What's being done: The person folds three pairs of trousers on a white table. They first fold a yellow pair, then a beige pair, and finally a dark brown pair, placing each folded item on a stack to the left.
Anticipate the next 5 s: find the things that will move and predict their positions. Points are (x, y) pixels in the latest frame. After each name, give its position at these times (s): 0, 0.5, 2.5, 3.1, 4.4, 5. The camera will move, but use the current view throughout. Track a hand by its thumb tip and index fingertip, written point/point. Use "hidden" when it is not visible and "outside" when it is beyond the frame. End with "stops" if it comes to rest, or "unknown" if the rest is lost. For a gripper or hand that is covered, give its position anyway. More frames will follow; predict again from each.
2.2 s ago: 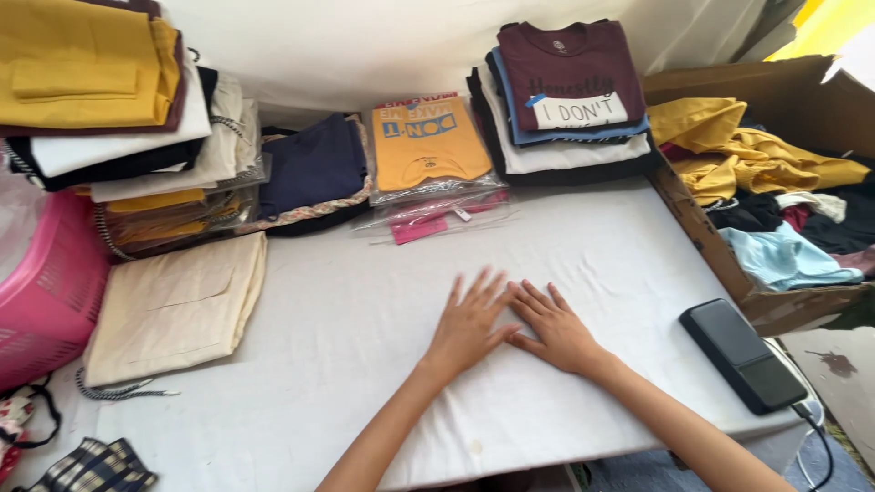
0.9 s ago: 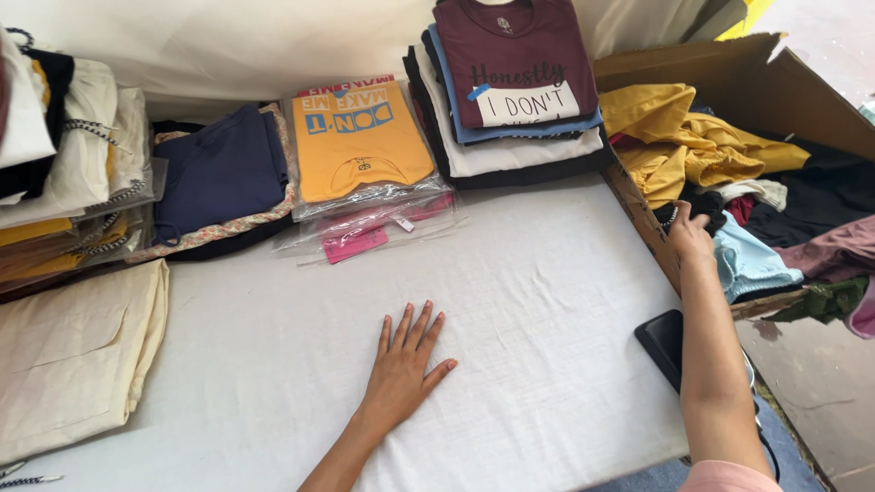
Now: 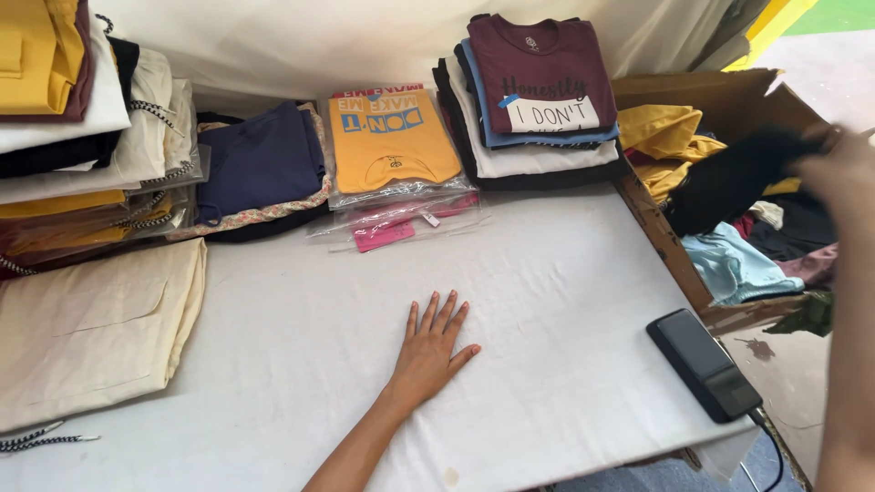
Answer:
black drawstring trousers: (729, 178) (625, 139) (462, 313) (482, 299) (466, 308) (451, 303)
left hand: (478, 348)/(464, 303) (459, 341)/(442, 283) unknown
right hand: (773, 185)/(797, 158) (704, 71)/(719, 34) (487, 295)/(491, 270) (589, 233)/(590, 229) (581, 289)/(589, 273) (612, 265)/(611, 246)

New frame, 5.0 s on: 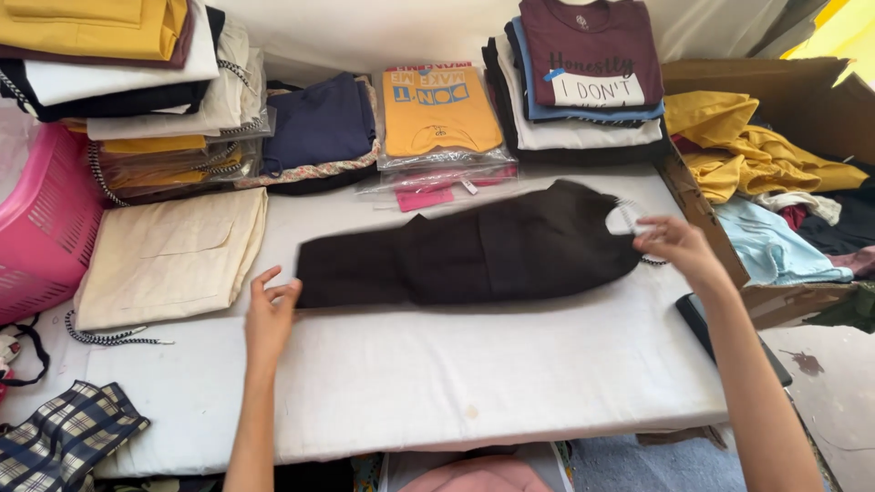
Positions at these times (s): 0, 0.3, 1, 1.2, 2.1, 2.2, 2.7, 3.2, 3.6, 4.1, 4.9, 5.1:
black drawstring trousers: (485, 254) (490, 268) (501, 247) (496, 239) (521, 299) (521, 298) (533, 274) (533, 277) (503, 156) (488, 283) (492, 282) (485, 240)
left hand: (297, 283)/(285, 276) (317, 301)/(311, 299) (300, 258)/(285, 234) (264, 241)/(251, 221) (322, 323)/(318, 310) (331, 320)/(323, 309) (321, 300)/(319, 297) (339, 299)/(332, 301) (246, 262)/(244, 260) (285, 316)/(264, 293) (315, 333)/(293, 293) (302, 237)/(272, 212)
right hand: (647, 235)/(647, 218) (645, 251)/(646, 231) (676, 216)/(678, 194) (709, 203)/(710, 183) (635, 266)/(627, 254) (637, 254)/(629, 239) (713, 215)/(723, 202) (694, 214)/(689, 205) (751, 165)/(772, 126) (624, 268)/(621, 272) (630, 288)/(623, 283) (631, 204)/(635, 188)

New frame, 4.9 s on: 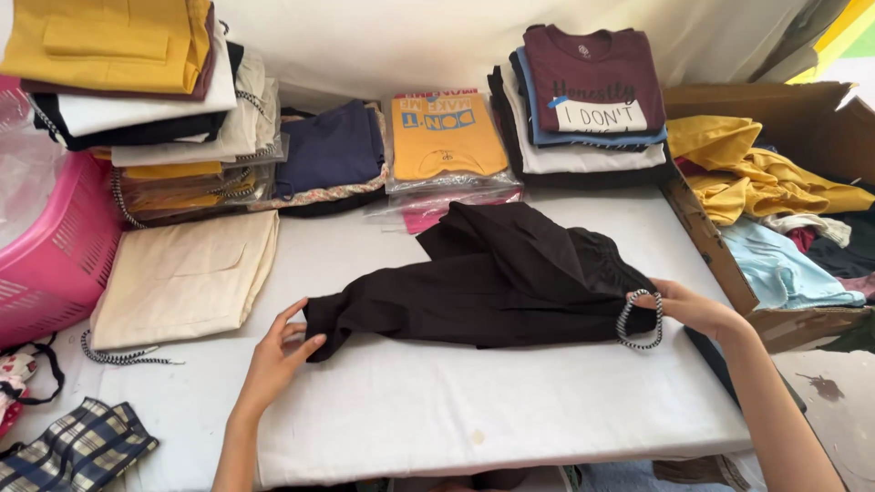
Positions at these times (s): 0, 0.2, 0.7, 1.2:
black drawstring trousers: (499, 291) (492, 250) (497, 298) (491, 301)
left hand: (324, 340)/(304, 300) (313, 246)/(285, 221) (280, 353)/(269, 334) (453, 244)/(446, 228)
right hand: (636, 298)/(629, 294) (636, 215)/(640, 199) (671, 336)/(655, 283) (600, 253)/(597, 234)

